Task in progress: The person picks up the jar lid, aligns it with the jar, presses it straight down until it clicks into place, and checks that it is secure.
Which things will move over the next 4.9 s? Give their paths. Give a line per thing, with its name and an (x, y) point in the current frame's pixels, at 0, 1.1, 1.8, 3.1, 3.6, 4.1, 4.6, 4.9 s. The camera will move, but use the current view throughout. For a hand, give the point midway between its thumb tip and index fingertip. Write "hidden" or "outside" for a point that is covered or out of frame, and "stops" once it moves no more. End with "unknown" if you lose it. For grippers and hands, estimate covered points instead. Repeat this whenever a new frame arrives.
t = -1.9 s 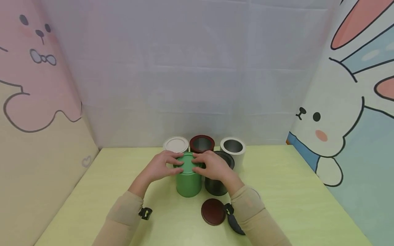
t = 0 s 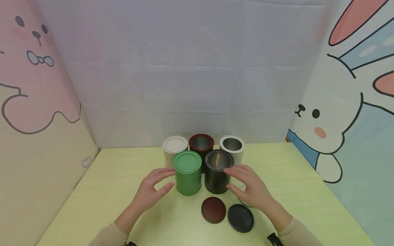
left hand: (173, 179) (202, 207) (208, 212) (207, 211) (205, 211) (221, 214) (231, 218) (233, 219)
right hand: (224, 178) (228, 205) (221, 212) (217, 212) (218, 213) (233, 212) (247, 216) (249, 218)

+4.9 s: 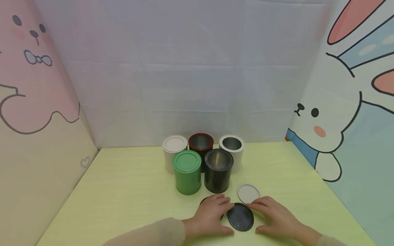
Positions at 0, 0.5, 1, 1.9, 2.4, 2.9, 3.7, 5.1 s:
black round jar lid: (240, 217) (240, 216) (241, 218) (242, 209) (242, 196) (238, 185) (223, 163) (220, 160)
left hand: (233, 218) (234, 219) (234, 219) (234, 208) (234, 197) (230, 186) (214, 166) (211, 159)
right hand: (249, 217) (248, 219) (246, 219) (248, 211) (249, 198) (245, 185) (230, 164) (226, 158)

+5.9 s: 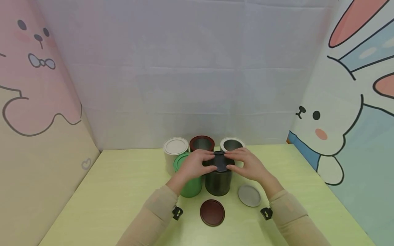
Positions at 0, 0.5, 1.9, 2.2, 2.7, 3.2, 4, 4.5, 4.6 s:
left hand: (214, 162) (215, 162) (215, 165) (215, 165) (215, 166) (214, 166) (214, 165) (209, 165) (207, 169)
right hand: (225, 162) (225, 163) (224, 164) (224, 164) (224, 164) (224, 164) (225, 164) (231, 164) (234, 166)

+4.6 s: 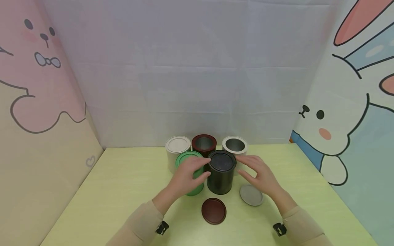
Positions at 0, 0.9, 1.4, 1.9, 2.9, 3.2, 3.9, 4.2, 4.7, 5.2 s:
dark red round jar lid: (214, 211) (214, 211) (214, 211) (214, 211) (214, 212) (214, 212) (214, 212) (214, 212) (213, 209) (212, 203)
left hand: (209, 168) (205, 198) (206, 208) (207, 210) (206, 211) (206, 212) (207, 213) (206, 214) (205, 210) (204, 203)
right hand: (236, 165) (229, 197) (222, 207) (219, 211) (218, 211) (218, 212) (217, 212) (217, 213) (217, 209) (218, 201)

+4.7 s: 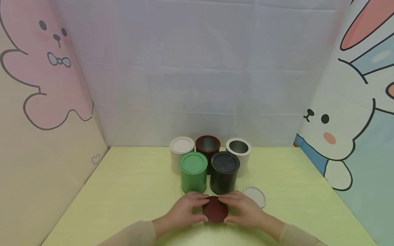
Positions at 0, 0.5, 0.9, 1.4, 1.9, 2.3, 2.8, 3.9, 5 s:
dark red round jar lid: (215, 209) (215, 203) (213, 183) (211, 167) (209, 151) (208, 142) stops
left hand: (207, 210) (207, 203) (204, 184) (203, 167) (203, 151) (202, 143) (201, 141) (202, 142) (204, 147)
right hand: (220, 210) (220, 202) (219, 182) (217, 167) (216, 152) (214, 142) (213, 140) (212, 142) (211, 145)

